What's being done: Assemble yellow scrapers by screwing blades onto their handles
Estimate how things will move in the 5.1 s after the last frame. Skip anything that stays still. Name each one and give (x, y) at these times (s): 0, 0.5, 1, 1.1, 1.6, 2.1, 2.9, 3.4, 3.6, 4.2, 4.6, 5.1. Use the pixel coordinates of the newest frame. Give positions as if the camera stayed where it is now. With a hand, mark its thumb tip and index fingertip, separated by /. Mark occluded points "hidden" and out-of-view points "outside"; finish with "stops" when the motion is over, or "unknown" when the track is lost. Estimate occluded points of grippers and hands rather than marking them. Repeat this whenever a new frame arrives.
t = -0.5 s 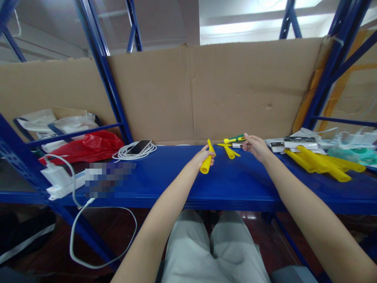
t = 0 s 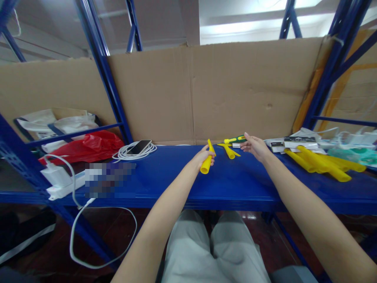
green and yellow screwdriver: (233, 141) (233, 141) (234, 142) (234, 143) (233, 144) (238, 145) (234, 160) stops
left hand: (214, 155)/(210, 144) (215, 155)/(210, 144) (214, 155)/(210, 144) (214, 156)/(210, 144) (214, 156)/(209, 144) (211, 154)/(205, 144) (212, 156)/(203, 148) (211, 156)/(203, 148) (210, 157)/(204, 149) stops
right hand: (243, 132)/(244, 139) (243, 132)/(244, 141) (242, 134)/(244, 143) (242, 135)/(245, 143) (243, 134)/(244, 144) (244, 139)/(247, 145) (242, 153)/(246, 162) (241, 153)/(247, 161) (244, 153)/(249, 159) (248, 149)/(251, 145) (242, 150)/(242, 147) (244, 145)/(245, 142)

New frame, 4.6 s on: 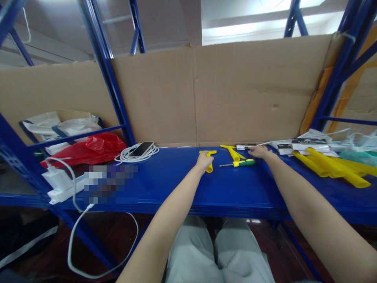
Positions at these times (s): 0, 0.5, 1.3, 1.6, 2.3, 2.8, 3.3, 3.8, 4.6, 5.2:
yellow scraper handle: (209, 160) (210, 160) (212, 162) (210, 163) (210, 163) (210, 163) (210, 163) (210, 163) (208, 161) (199, 153)
black and white card sleeve: (246, 147) (247, 145) (240, 138) (227, 142) (214, 151) (212, 146) (216, 144) (219, 141) (224, 144) (222, 145)
left hand: (213, 159)/(209, 151) (213, 158)/(210, 151) (218, 152)/(215, 144) (215, 145)/(219, 144) (209, 148)/(211, 147) (202, 150)/(205, 146) (207, 150)/(208, 148) (208, 152)/(206, 153) (212, 159)/(210, 156) (202, 152)/(203, 152)
right hand: (246, 152)/(247, 149) (249, 147)/(249, 144) (240, 135)/(233, 125) (221, 148)/(211, 140) (219, 153)/(209, 143) (225, 148)/(222, 149) (224, 146)/(224, 143) (226, 143)/(228, 145) (228, 145)/(230, 147) (229, 146)/(231, 147)

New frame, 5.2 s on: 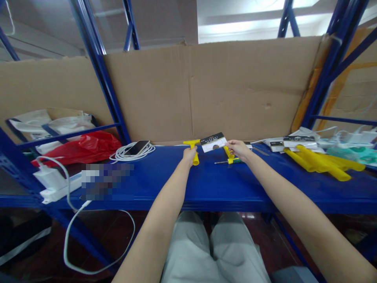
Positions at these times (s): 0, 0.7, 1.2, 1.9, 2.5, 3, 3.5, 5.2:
yellow scraper handle: (194, 151) (183, 148) (183, 147) (199, 152) (215, 156) (218, 158) (219, 161) (321, 156)
black and white card sleeve: (213, 142) (211, 146) (210, 144) (206, 146) (207, 140) (208, 140) (203, 144) (305, 137)
left hand: (198, 150)/(199, 150) (179, 145)/(178, 145) (183, 144)/(180, 143) unknown
right hand: (224, 144)/(226, 145) (220, 147)/(224, 147) (221, 145)/(225, 146) (217, 148)/(220, 149) (219, 145)/(221, 146) (219, 142)/(220, 143) (209, 156)/(213, 147) (309, 147)/(303, 143)

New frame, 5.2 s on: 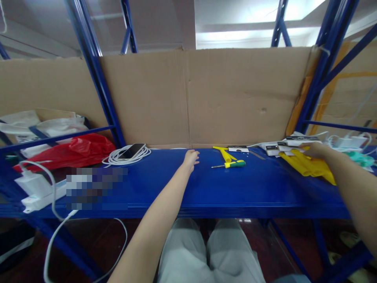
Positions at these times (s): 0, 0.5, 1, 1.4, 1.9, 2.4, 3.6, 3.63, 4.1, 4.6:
green and yellow screwdriver: (231, 164) (231, 164) (231, 164) (231, 164) (231, 164) (227, 168) (252, 166) stops
yellow scraper handle: (224, 153) (224, 153) (224, 153) (224, 153) (207, 156) (202, 156) (204, 160) (204, 160) (206, 161) (207, 162)
left hand: (199, 153)/(197, 149) (200, 154)/(197, 150) (200, 154)/(199, 151) (200, 154)/(200, 151) (200, 155)/(200, 152) (201, 162)/(201, 157) (202, 165)/(205, 159) (202, 165)/(205, 159) (203, 165)/(207, 159) (205, 165)/(208, 160)

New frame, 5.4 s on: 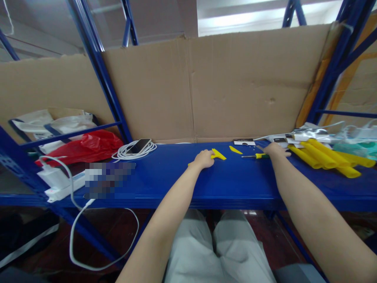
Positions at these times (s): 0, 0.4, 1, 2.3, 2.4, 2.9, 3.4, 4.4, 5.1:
metal scraper blade: (260, 148) (260, 146) (257, 135) (219, 145) stops
left hand: (211, 159)/(215, 154) (211, 159)/(215, 154) (211, 158)/(215, 156) (212, 153)/(214, 151) (212, 153)/(214, 150) (211, 152)/(214, 150) (211, 152)/(214, 150) (212, 152)/(216, 144) (212, 153)/(218, 147)
right hand: (257, 145)/(269, 147) (258, 145)/(267, 147) (262, 138)/(262, 136) (225, 148)/(226, 151) (225, 147)/(226, 151) (223, 148)/(225, 150) stops

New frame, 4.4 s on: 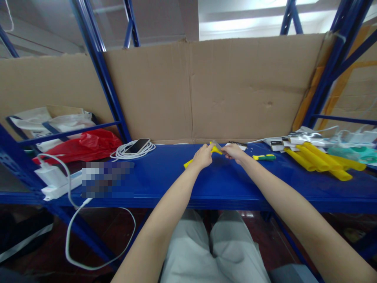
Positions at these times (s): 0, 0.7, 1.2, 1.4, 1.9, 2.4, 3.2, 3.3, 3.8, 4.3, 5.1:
small yellow clamp plate: (233, 152) (233, 152) (233, 152) (233, 152) (231, 151) (230, 150) (230, 144) (229, 143) (223, 149) (220, 152) (220, 153)
right hand: (221, 149)/(223, 152) (219, 151)/(222, 153) (221, 148)/(222, 151) (237, 147)/(233, 147) (233, 152)/(235, 153) (235, 152)/(235, 150) (232, 141)/(230, 141) (228, 143)/(228, 143) (218, 148)/(226, 150) (220, 150)/(224, 152) (219, 151)/(223, 151)

